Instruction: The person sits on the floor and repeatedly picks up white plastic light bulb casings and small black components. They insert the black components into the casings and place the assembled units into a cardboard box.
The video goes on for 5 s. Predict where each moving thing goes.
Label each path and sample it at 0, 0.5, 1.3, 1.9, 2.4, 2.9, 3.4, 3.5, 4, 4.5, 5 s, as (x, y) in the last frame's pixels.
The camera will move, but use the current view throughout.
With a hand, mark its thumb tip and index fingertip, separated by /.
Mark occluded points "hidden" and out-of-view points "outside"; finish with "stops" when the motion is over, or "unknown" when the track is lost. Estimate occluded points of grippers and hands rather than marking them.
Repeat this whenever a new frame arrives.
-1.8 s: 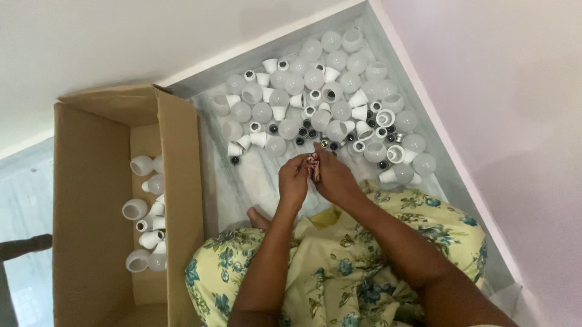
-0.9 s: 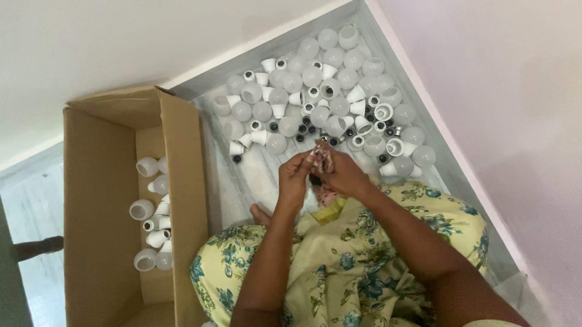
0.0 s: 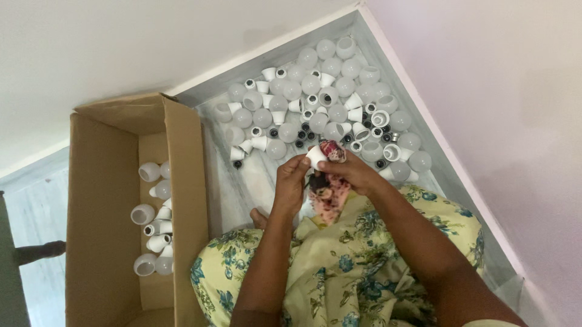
pink patterned cloth: (329, 186) (329, 174) (350, 161) (332, 180) (333, 177) (336, 178) stops
left hand: (308, 159)/(317, 154) (294, 154)/(305, 154) (308, 158)/(303, 145) (308, 158)/(312, 148) (312, 157)/(314, 148) (320, 159)/(316, 145) (324, 167)/(311, 146) (323, 167)/(314, 147) (323, 165)/(310, 152) (315, 158)/(308, 156) (322, 165)/(308, 147)
right hand: (319, 164)/(314, 153) (319, 159)/(313, 146) (345, 130)/(345, 126) (317, 176)/(313, 158) (323, 164)/(319, 158) (326, 155)/(319, 157) (327, 148)/(320, 155) (329, 148)/(322, 157) (325, 151)/(318, 157) (324, 160)/(318, 160) (326, 151)/(320, 159)

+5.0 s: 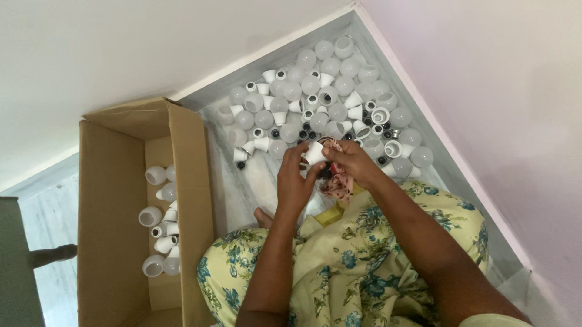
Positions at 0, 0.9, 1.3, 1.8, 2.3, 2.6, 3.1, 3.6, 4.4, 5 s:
pink patterned cloth: (337, 179) (340, 181) (338, 180) (337, 178) (333, 169) (332, 151) (323, 168) (326, 176) (334, 191) (329, 147)
left hand: (322, 164)/(308, 146) (324, 166)/(317, 150) (323, 167)/(315, 148) (317, 161)/(306, 152) (313, 165)/(311, 155) (304, 158)/(305, 156) (309, 160)/(312, 158) (309, 162)/(312, 158) (304, 160)/(309, 155) (293, 154)/(297, 149)
right hand: (326, 150)/(321, 158) (327, 146)/(324, 156) (327, 148)/(322, 154) (324, 154)/(321, 157) (328, 155)/(325, 141) (329, 146)/(323, 138) (317, 160)/(315, 145) (316, 164)/(317, 153) (330, 146)/(318, 153) (320, 163)/(321, 153)

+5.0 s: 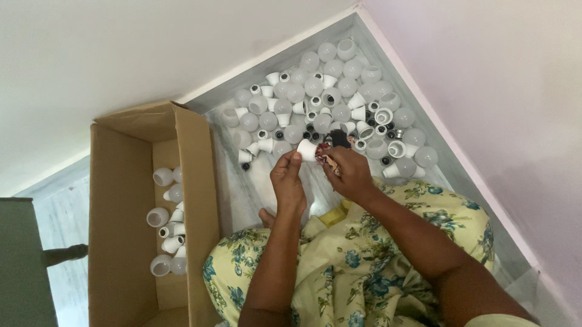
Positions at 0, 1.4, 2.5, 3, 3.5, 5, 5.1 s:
pink patterned cloth: (332, 148) (333, 150) (327, 162) (326, 178) (330, 170) (342, 180) (337, 180)
white plastic bulb casing: (266, 144) (266, 144) (273, 154) (309, 162) (314, 154) (315, 157) (310, 156)
left hand: (296, 155)/(301, 151) (213, 154)/(180, 152) (280, 162)/(268, 150) (312, 172)/(306, 154) (309, 162)/(310, 152) (319, 165)/(311, 151) (308, 158)/(311, 158)
right hand: (323, 164)/(324, 154) (331, 158)/(335, 133) (332, 159)/(325, 143) (324, 151)/(317, 163) (318, 155)/(321, 155) (325, 152)/(318, 149) (320, 163)/(313, 156)

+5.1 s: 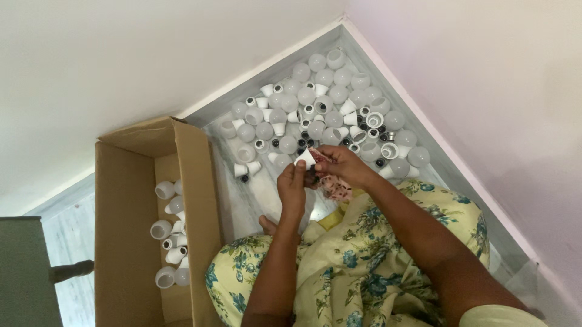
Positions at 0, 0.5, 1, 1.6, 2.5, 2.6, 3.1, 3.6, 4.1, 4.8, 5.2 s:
pink patterned cloth: (333, 182) (335, 182) (337, 181) (326, 165) (329, 151) (327, 149) (327, 152) (316, 158) (326, 188) (317, 159) (318, 159)
right hand: (316, 166)/(309, 160) (319, 164)/(313, 156) (320, 159)/(314, 153) (325, 149)/(322, 137) (314, 175)/(313, 154) (312, 174)/(309, 152) (313, 175)/(312, 152) (310, 180)/(317, 164) (308, 171)/(309, 166) (310, 176)/(313, 154) (312, 177)/(317, 162)

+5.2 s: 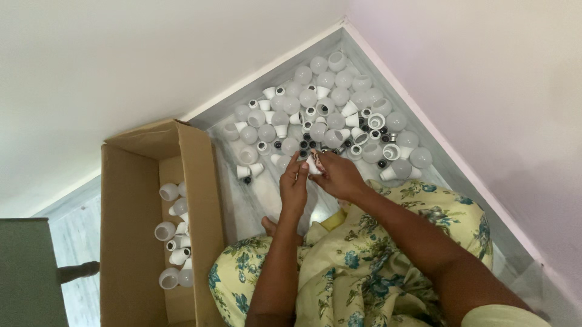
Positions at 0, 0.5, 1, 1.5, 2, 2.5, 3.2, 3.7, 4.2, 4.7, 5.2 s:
pink patterned cloth: (318, 161) (318, 161) (319, 174) (323, 158) (326, 141) (326, 143) (320, 180) (319, 186) (326, 177) stops
white plastic bulb casing: (313, 165) (311, 168) (296, 159) (303, 163) (302, 162) (302, 162) (309, 162) (310, 162) (223, 160) (200, 191) (177, 222)
left hand: (306, 165)/(311, 165) (306, 167)/(311, 169) (286, 163)/(295, 158) (295, 164)/(301, 162) (296, 164)/(300, 159) (298, 164)/(299, 160) (305, 166)/(306, 161) (304, 166)/(307, 159) (218, 169)/(218, 166) (173, 191)/(149, 207) outside
right hand: (313, 179)/(318, 164) (309, 181)/(316, 165) (321, 162)/(319, 158) (317, 168)/(314, 157) (316, 169)/(315, 161) (317, 165)/(317, 158) (321, 158)/(319, 156) (317, 161)/(318, 158) (318, 161)/(316, 161) (321, 160)/(317, 153) (321, 165)/(318, 156)

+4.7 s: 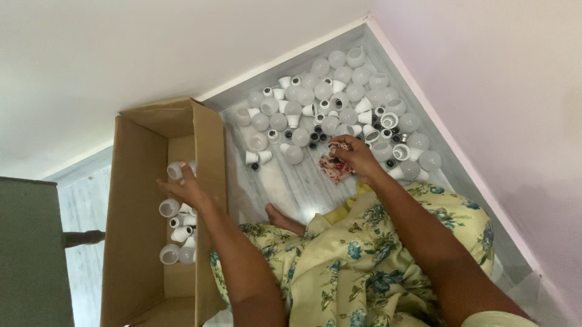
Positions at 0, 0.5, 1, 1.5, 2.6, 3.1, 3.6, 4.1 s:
pink patterned cloth: (336, 165) (337, 165) (337, 164) (349, 137) (340, 144) (326, 180) (324, 180) (334, 173)
white plastic bulb casing: (212, 169) (187, 196) stops
small black and metal bulb cap: (313, 145) (313, 145) (313, 145) (313, 145) (313, 153) (314, 160) (319, 153) (316, 161)
left hand: (185, 167)/(161, 181) outside/(374, 322) outside (307, 143)/(296, 134) (321, 161)/(320, 154) (316, 164)/(310, 145) (317, 156)/(309, 136) (312, 152)/(311, 140)
right hand: (333, 151)/(330, 143) (333, 156)/(331, 147) (335, 153)/(332, 144) (345, 145)/(349, 120) (342, 149)/(335, 133) (316, 167)/(313, 156) (322, 158)/(314, 153) (324, 162)/(320, 153)

